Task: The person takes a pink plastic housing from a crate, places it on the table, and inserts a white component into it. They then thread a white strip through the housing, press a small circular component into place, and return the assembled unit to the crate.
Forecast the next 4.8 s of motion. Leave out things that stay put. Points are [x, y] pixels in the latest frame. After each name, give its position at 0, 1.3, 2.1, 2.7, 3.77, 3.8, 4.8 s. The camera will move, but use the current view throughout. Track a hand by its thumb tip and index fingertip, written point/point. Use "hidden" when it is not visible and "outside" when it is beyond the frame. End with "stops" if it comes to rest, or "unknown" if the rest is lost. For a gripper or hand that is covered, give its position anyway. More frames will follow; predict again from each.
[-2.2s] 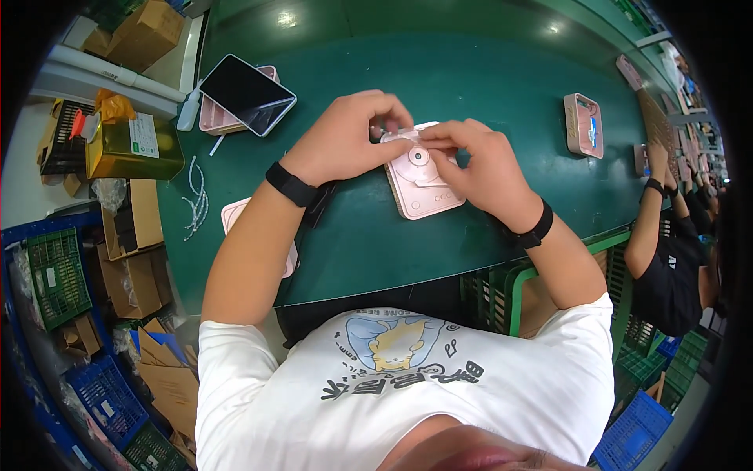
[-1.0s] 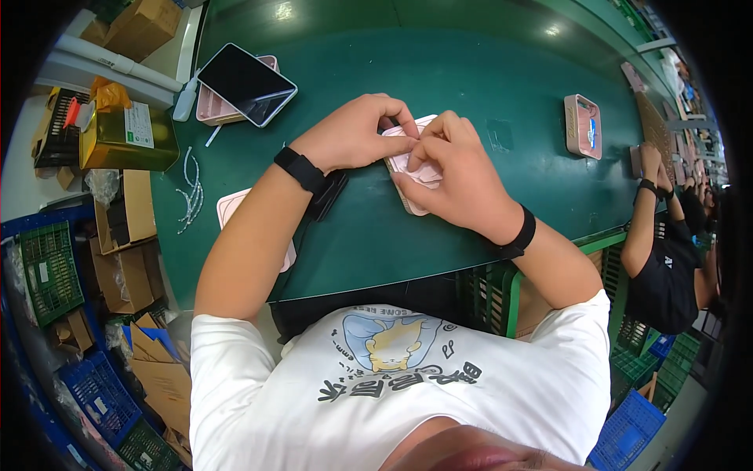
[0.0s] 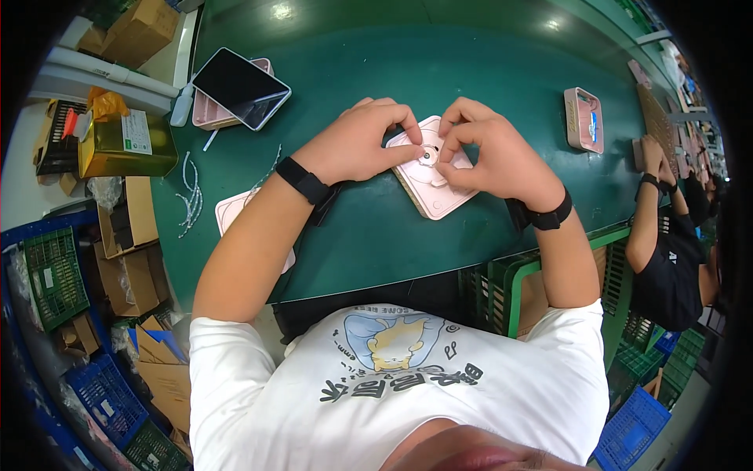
pink plastic housing: [432, 170] [436, 171] [436, 171] [438, 170] [415, 144] [414, 143] [390, 118]
left hand: [416, 158]/[410, 142] [420, 166]/[428, 148] [427, 166]/[426, 142] [434, 164]/[422, 136] [409, 149]/[406, 137] [408, 149]/[405, 135] [317, 61]/[352, 80]
right hand: [450, 170]/[451, 161] [457, 160]/[447, 148] [454, 160]/[440, 148] [449, 161]/[444, 149] [434, 150]/[438, 135] [434, 151]/[437, 134] [389, 152]/[404, 66]

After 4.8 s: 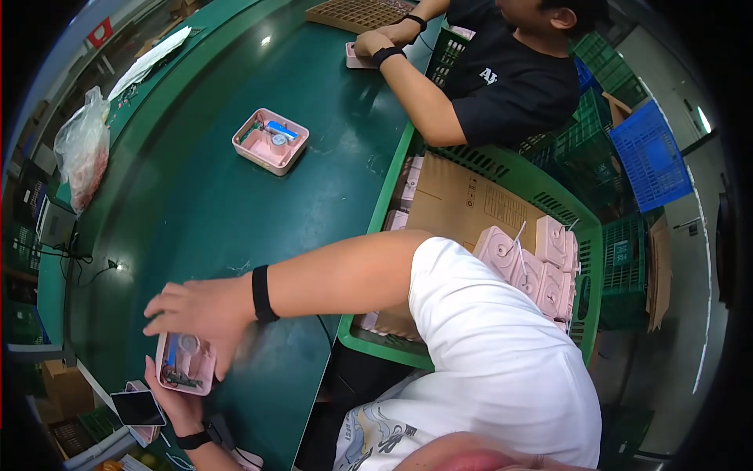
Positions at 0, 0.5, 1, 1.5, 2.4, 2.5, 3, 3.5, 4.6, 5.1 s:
pink plastic housing: [187, 357] [172, 294] [192, 218] [246, 160] stops
pink plastic housing: [247, 459] [247, 459] [247, 459] [228, 457] [217, 335] [225, 322] [224, 319] stops
left hand: [142, 357]/[167, 336] [150, 350]/[173, 341] [188, 405]/[170, 391] outside/[196, 446] [245, 365]/[165, 321] [247, 362]/[166, 312] [248, 359]/[168, 312] [248, 356]/[171, 310] [251, 353]/[180, 310] [230, 338]/[182, 310]
right hand: [211, 370]/[153, 333] [197, 322]/[164, 271] [193, 254]/[193, 199] [197, 213]/[195, 160] [188, 297]/[203, 282] [200, 308]/[203, 291] [205, 311]/[202, 303] [203, 308]/[197, 297] [203, 307]/[183, 283] [199, 309]/[175, 286]

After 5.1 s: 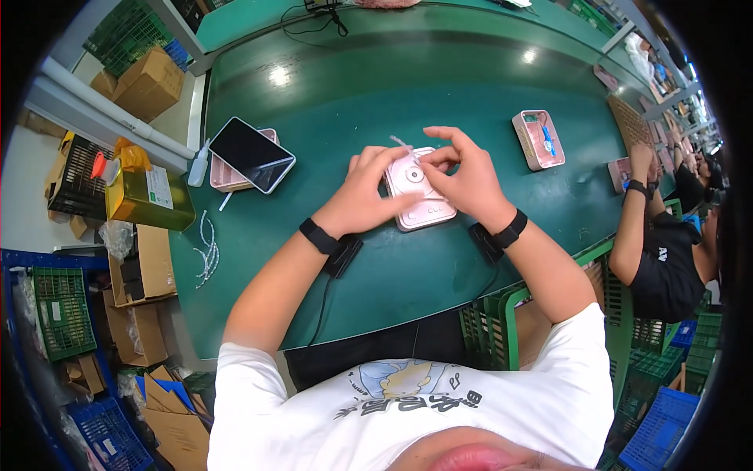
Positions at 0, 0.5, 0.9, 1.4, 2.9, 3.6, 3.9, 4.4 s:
pink plastic housing: [419, 190] [418, 188] [419, 191] [424, 201] [435, 214] [423, 230] [427, 231] [421, 228]
left hand: [416, 210]/[403, 150] [398, 176]/[389, 171] [401, 193]/[394, 187] [414, 229]/[412, 162] [412, 232]/[421, 189] [412, 214]/[405, 212] [413, 212]/[406, 211] [411, 215]/[394, 187]
right hand: [425, 167]/[427, 133] [438, 178]/[419, 156] [430, 183]/[405, 173] [421, 192]/[415, 178] [432, 191]/[433, 175] [431, 196]/[432, 192] stops

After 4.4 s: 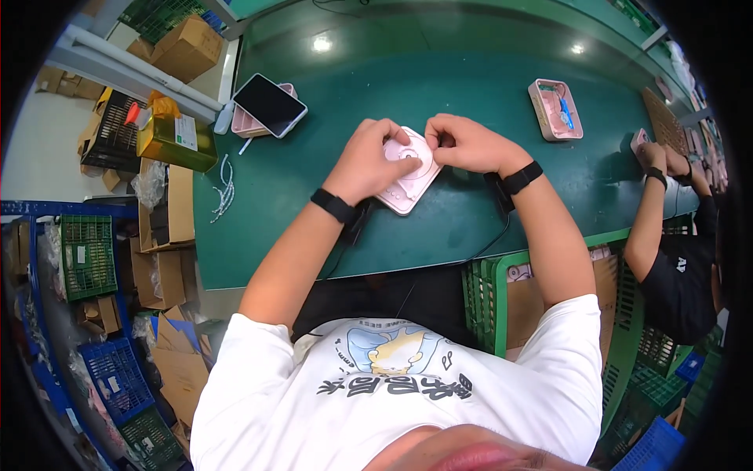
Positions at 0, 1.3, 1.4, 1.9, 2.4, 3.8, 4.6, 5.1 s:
pink plastic housing: [406, 171] [613, 149] [613, 149] [613, 149] [613, 149] hidden hidden hidden
pink plastic housing: hidden [570, 366] [570, 366] [570, 366] [587, 326] [595, 306] [274, 194] [273, 186]
pink plastic housing: hidden [559, 392] [559, 392] [559, 392] [571, 359] [572, 355] [334, 205] [334, 205]
left hand: [415, 170]/[401, 143] [384, 181]/[386, 146] [390, 184]/[394, 148] [390, 190]/[395, 154] [388, 190]/[394, 157] [395, 200]/[401, 164] [270, 216]/[254, 193] [269, 210]/[252, 188]
right hand: [437, 159]/[437, 152] [561, 346]/[537, 346] [646, 347]/[628, 351] [568, 377]/[574, 377] [579, 363]/[579, 364] [606, 310]/[603, 318] [598, 286]/[603, 278] [578, 416]/[579, 413]

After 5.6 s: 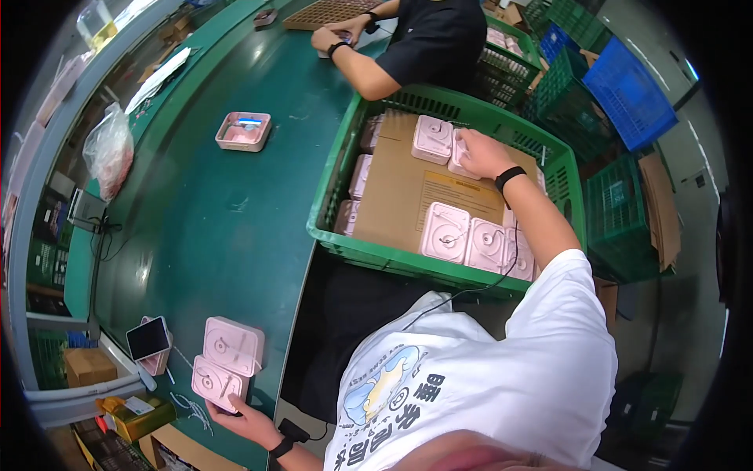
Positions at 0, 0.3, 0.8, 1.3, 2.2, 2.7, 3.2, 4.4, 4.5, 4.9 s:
pink plastic housing: [233, 345] [233, 345] [233, 340] [207, 346] stops
pink plastic housing: [433, 139] [415, 142] [215, 268] [196, 286] stops
pink plastic housing: [466, 157] [454, 163] [262, 211] [237, 241] stops
left hand: [226, 395]/[205, 398] [233, 398]/[212, 401] [263, 355]/[227, 336] [203, 321]/[181, 308] [232, 235]/[223, 239] [256, 261]/[218, 235] [254, 259]/[214, 231] [225, 233]/[214, 231] [224, 232]/[214, 231] [216, 230]/[213, 234]
right hand: [467, 149]/[464, 142] [423, 143]/[429, 140] [241, 248]/[242, 234] [237, 213]/[228, 213] [229, 226]/[224, 223] [228, 228]/[224, 223] [227, 226]/[224, 219] [229, 228]/[215, 219] [228, 227]/[213, 218] [222, 229]/[209, 218]

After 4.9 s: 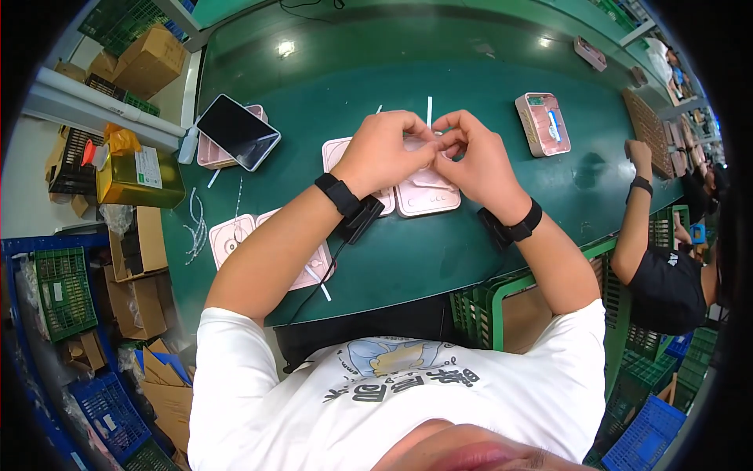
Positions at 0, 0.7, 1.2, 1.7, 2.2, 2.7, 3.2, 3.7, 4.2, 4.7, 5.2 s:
pink plastic housing: [427, 179] [424, 175] [424, 178] [423, 173] [425, 174] [425, 169] [421, 176] [437, 183] [437, 185] [446, 177] [487, 132]
left hand: [430, 148]/[421, 144] [404, 161]/[406, 139] [406, 193]/[414, 137] [408, 215]/[419, 140] [411, 213]/[423, 170] [409, 211]/[422, 167] [407, 210]/[423, 164] [435, 182]/[439, 171] [435, 186]/[431, 173] [438, 209]/[436, 150] [379, 181]/[361, 137]
right hand: [434, 155]/[437, 130] [445, 167]/[426, 149] [435, 169]/[420, 155] [433, 177]/[438, 167] [438, 166]/[441, 155] [432, 162]/[439, 151] [419, 167]/[426, 151] [448, 177]/[460, 170] [453, 179]/[462, 173] [462, 144]/[461, 121] [472, 157]/[501, 117]

